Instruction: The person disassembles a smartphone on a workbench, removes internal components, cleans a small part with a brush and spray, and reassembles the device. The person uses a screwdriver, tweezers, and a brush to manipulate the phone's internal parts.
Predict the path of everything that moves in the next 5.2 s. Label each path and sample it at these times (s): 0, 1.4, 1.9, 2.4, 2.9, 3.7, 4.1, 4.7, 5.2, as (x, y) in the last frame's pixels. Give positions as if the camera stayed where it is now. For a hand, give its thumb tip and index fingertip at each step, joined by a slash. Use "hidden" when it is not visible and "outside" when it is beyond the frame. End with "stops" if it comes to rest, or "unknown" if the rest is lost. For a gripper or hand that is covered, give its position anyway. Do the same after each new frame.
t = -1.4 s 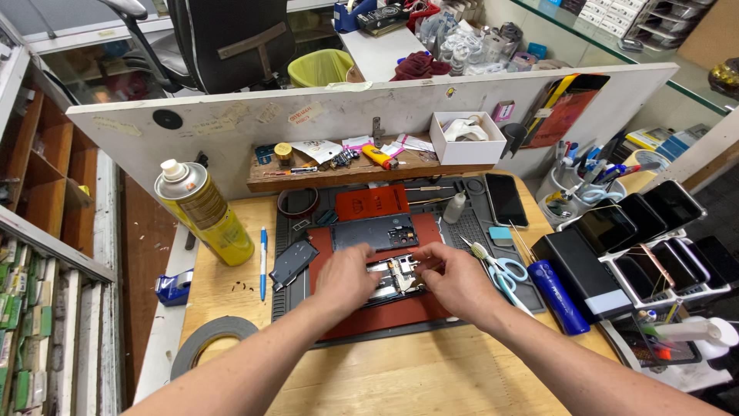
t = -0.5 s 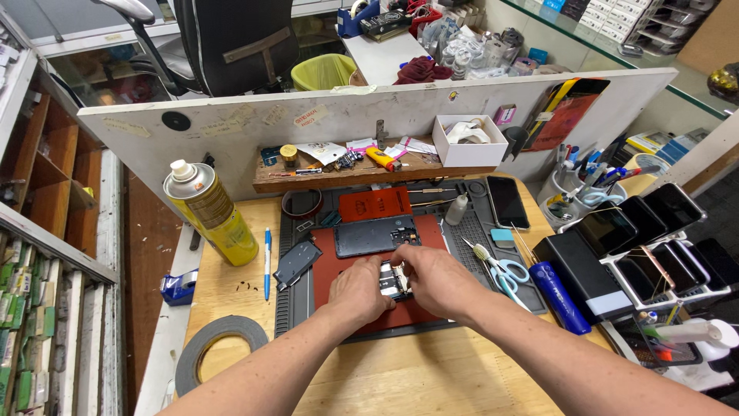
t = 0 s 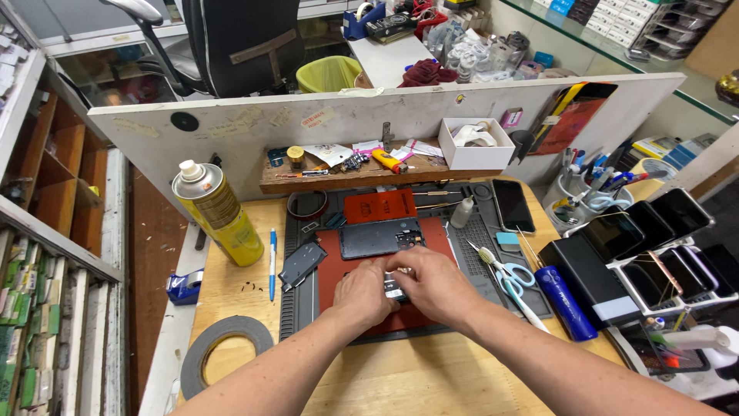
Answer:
opened smartphone with exposed internals: (393, 285) (400, 279) (393, 285) (396, 282) (410, 288) (413, 288) stops
small brass screwdriver: hidden (429, 269) (456, 265) (473, 278) (478, 279) (465, 261) (453, 256) stops
left hand: (397, 311)/(389, 266) (407, 291)/(398, 284) (376, 236)/(371, 234) (379, 311)/(372, 266) (390, 316)/(382, 260) (396, 321)/(387, 270) (395, 325)/(385, 285) stops
right hand: (401, 276)/(393, 270) (435, 259)/(431, 251) (464, 253)/(463, 247) (483, 261)/(480, 252) (492, 263)/(488, 255) (473, 251)/(469, 240) (448, 243)/(450, 236) (461, 248)/(445, 234) (459, 240)/(456, 228)

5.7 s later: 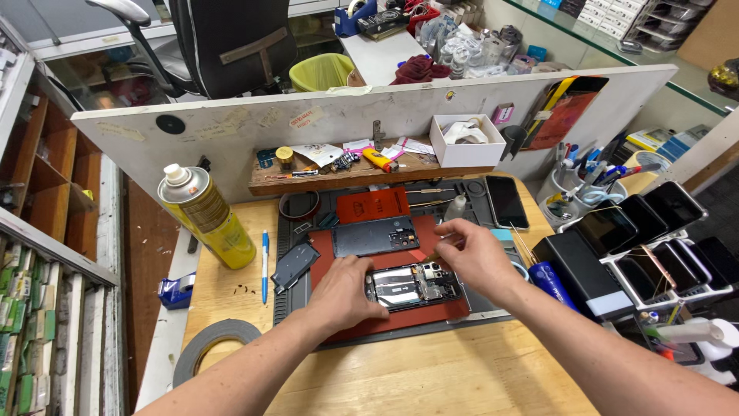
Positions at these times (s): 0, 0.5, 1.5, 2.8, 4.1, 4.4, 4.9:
opened smartphone with exposed internals: (411, 285) (397, 293) (399, 298) (399, 297) (402, 295) (409, 290) (409, 287)
small brass screwdriver: (433, 257) (376, 267) hidden hidden (370, 265) (390, 256) (402, 250)
left hand: (385, 319)/(370, 268) (367, 289)/(359, 272) (368, 283)/(362, 273) (367, 279)/(365, 271) (365, 281)/(364, 270) (366, 283)/(362, 272) (377, 260)/(373, 261)
right hand: (438, 247)/(435, 233) (380, 258)/(378, 246) (355, 258)/(350, 248) (359, 260)/(356, 256) (376, 252)/(356, 241) (395, 249)/(391, 229) (410, 240)/(411, 228)

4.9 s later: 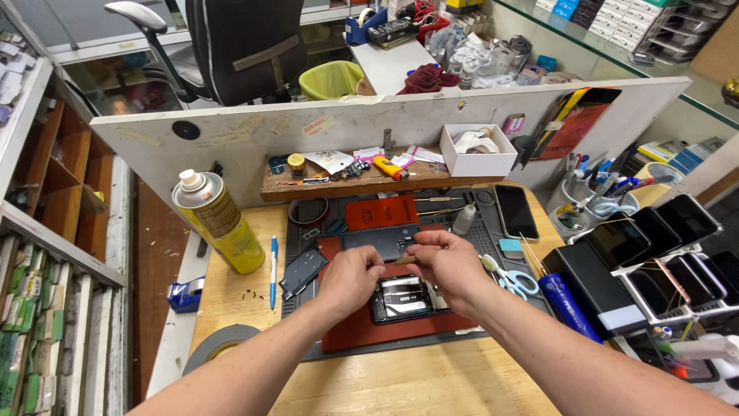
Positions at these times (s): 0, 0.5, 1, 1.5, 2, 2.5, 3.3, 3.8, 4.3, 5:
opened smartphone with exposed internals: (415, 297) (415, 297) (405, 300) (398, 305) (396, 314) (407, 301) (420, 295) (405, 305) (412, 299) (399, 302)
small brass screwdriver: (405, 260) (426, 259) (392, 281) (383, 288) hidden hidden hidden (381, 278) (403, 261) (390, 288)
left hand: (380, 270)/(377, 271) (356, 240)/(358, 234) (380, 321)/(365, 272) (380, 328)/(366, 280) (376, 316)/(368, 284) (377, 313)/(368, 290) (380, 311)/(371, 281) (363, 296)/(366, 286) (366, 279)/(363, 282) (372, 326)/(366, 270)
right hand: (414, 251)/(415, 239) (434, 246)/(436, 238) (398, 269)/(394, 259) (384, 270)/(380, 260) (370, 281)/(353, 272) (363, 277)/(352, 265) (367, 280)/(348, 270) (384, 268)/(373, 256) (409, 253)/(405, 237) (395, 279)/(390, 269)

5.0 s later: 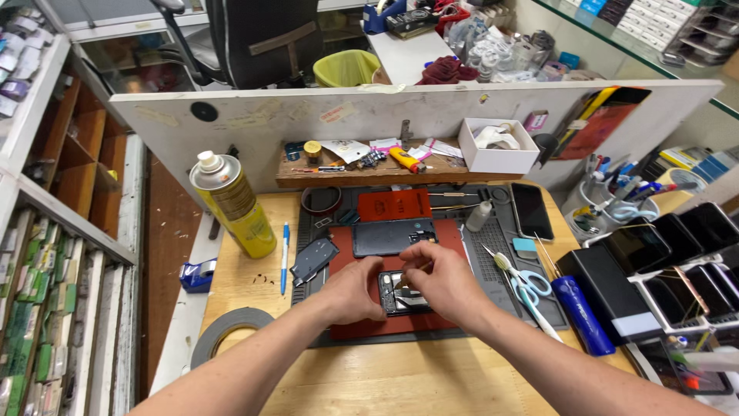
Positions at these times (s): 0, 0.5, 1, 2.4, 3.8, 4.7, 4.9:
opened smartphone with exposed internals: (411, 296) (405, 297) (424, 292) (431, 289) (420, 299) stops
small brass screwdriver: (403, 281) (400, 285) hidden hidden (415, 263) (403, 275) (407, 276)
left hand: (382, 318)/(377, 262) (389, 325)/(379, 273) (389, 324)/(379, 266) (388, 308)/(381, 260) (383, 275)/(379, 279) (393, 278)/(397, 257) (393, 296)/(393, 281)
right hand: (408, 272)/(403, 262) (403, 274)/(398, 262) (388, 278)/(382, 269) (387, 269)/(377, 266) (423, 252)/(417, 243) (412, 261)/(408, 254) (409, 262)/(406, 256)

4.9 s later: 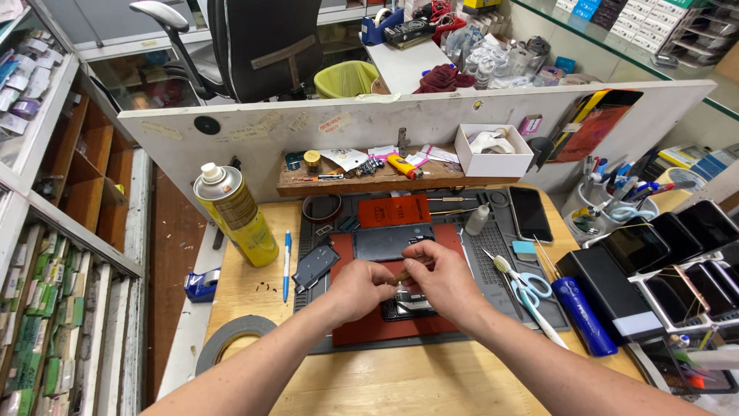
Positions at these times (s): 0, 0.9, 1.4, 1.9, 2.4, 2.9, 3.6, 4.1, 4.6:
opened smartphone with exposed internals: (416, 300) (412, 291) (427, 282) (424, 281) (417, 281) (437, 280) stops
small brass screwdriver: (404, 275) (399, 294) (396, 291) (394, 288) (396, 284) hidden hidden hidden hidden
left hand: (391, 295)/(392, 281) (388, 320)/(382, 270) (388, 310)/(383, 265) (389, 310)/(383, 260) (389, 312)/(384, 260) (389, 312)/(380, 276) (393, 311)/(382, 272) (389, 311)/(380, 277) (391, 311)/(380, 271)
right hand: (406, 261)/(403, 256) (399, 280)/(394, 269) (397, 286)/(383, 275) (398, 278)/(384, 266) (392, 268)/(393, 263) (385, 295)/(378, 274) (389, 291)/(380, 274) (383, 298)/(379, 281) (383, 271)/(378, 272)

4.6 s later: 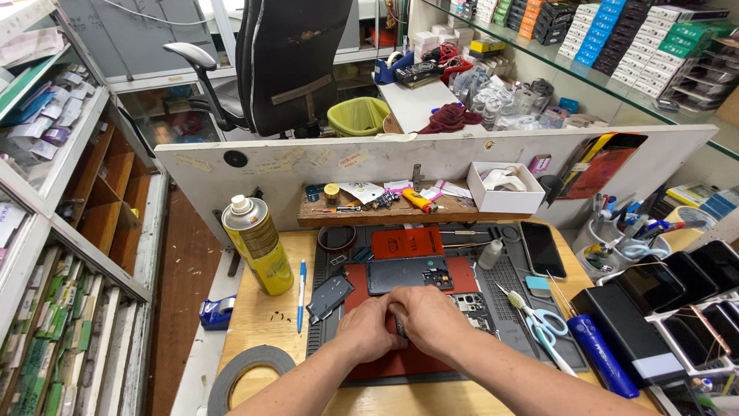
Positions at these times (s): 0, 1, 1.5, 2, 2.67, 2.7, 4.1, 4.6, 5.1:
opened smartphone with exposed internals: (450, 315) (426, 318) (432, 317) (432, 317) (446, 314) (446, 314) (439, 314) (435, 313) (431, 314)
small brass screwdriver: hidden (416, 309) (435, 294) (429, 322) hidden hidden hidden (406, 313) (434, 298)
left hand: (405, 348)/(394, 306) (403, 347)/(391, 321) (395, 303)/(393, 303) (393, 278)/(389, 271) (405, 339)/(392, 302) (405, 339)/(392, 302) (407, 343)/(395, 300) (404, 342)/(400, 327) (400, 320)/(396, 321)
right hand: (398, 306)/(393, 307) (419, 300)/(412, 288) (440, 285)/(438, 277) (430, 309)/(428, 298) (410, 316)/(421, 314) (409, 318)/(421, 317) (417, 311)/(398, 297) (411, 315)/(392, 305) (443, 289)/(441, 288)

